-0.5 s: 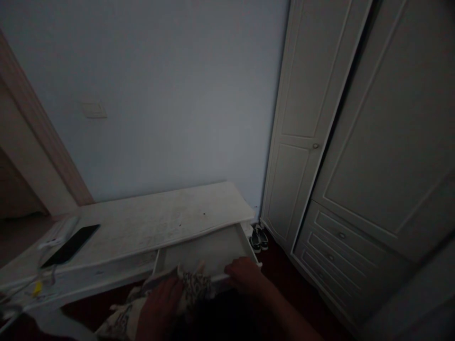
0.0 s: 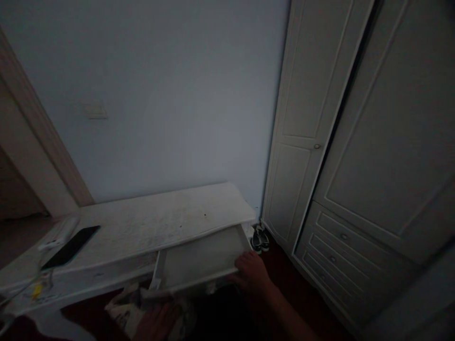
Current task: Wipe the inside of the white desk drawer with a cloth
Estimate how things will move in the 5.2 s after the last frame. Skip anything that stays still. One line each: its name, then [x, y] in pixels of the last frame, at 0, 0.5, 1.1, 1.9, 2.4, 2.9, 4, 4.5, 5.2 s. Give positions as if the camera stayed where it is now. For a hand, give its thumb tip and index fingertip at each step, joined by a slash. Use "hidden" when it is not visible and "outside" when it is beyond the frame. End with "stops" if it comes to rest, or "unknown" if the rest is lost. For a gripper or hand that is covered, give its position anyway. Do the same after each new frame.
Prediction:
cream patterned cloth: [146, 313] [155, 307] [167, 300] [217, 284] [197, 303] hidden [216, 298] [202, 307] [167, 305]
right hand: [226, 277]/[236, 269] [224, 278]/[234, 270] [224, 279]/[233, 270] [245, 259]/[239, 260] [245, 259]/[240, 262] [245, 258]/[240, 261] [238, 246]/[237, 249] stops

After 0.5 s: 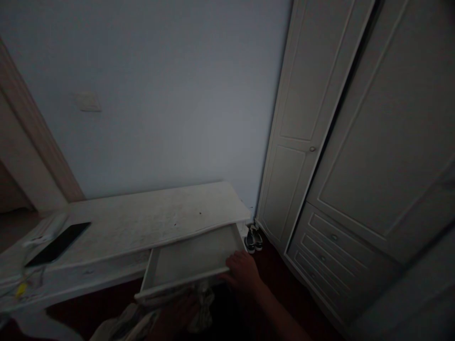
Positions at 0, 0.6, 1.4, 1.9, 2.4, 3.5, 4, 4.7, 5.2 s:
cream patterned cloth: [147, 307] [160, 300] [211, 283] [190, 302] hidden [210, 296] [195, 306] [160, 304] [159, 303]
right hand: [218, 277]/[229, 269] [218, 279]/[227, 269] [239, 258]/[233, 259] [239, 258]/[234, 261] [239, 257]/[234, 260] [232, 245]/[232, 249] stops

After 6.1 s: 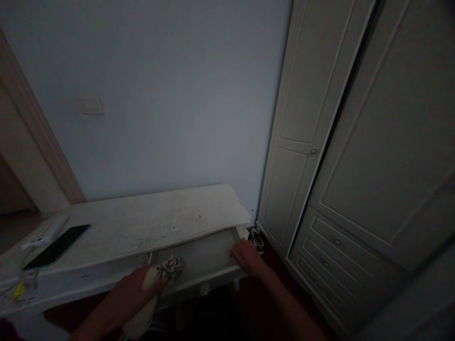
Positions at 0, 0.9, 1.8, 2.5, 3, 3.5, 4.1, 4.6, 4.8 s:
cream patterned cloth: [155, 287] [142, 303] [178, 309] [252, 292] [207, 293] [178, 305] [182, 308] [184, 310] [198, 301]
left hand: [159, 276]/[158, 272] [140, 311]/[139, 283] [171, 308]/[177, 291] [249, 282]/[250, 275] [202, 294]/[209, 288] [167, 311]/[179, 299] unknown

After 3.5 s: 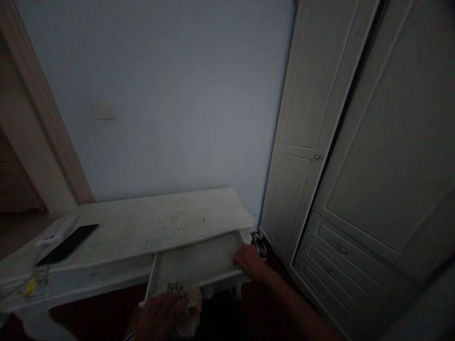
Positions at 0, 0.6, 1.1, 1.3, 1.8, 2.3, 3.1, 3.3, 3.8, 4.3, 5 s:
cream patterned cloth: [182, 307] [185, 310] [188, 312] [201, 304] [255, 292] [246, 298] [224, 302] [234, 297] [238, 301] [253, 303] [243, 301]

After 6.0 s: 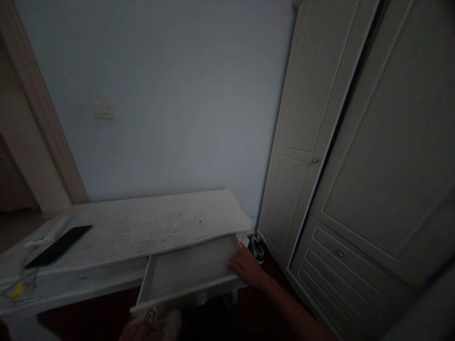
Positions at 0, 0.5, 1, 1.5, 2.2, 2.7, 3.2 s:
cream patterned cloth: hidden hidden [183, 325] [211, 319] [247, 303] [244, 303] [252, 298]

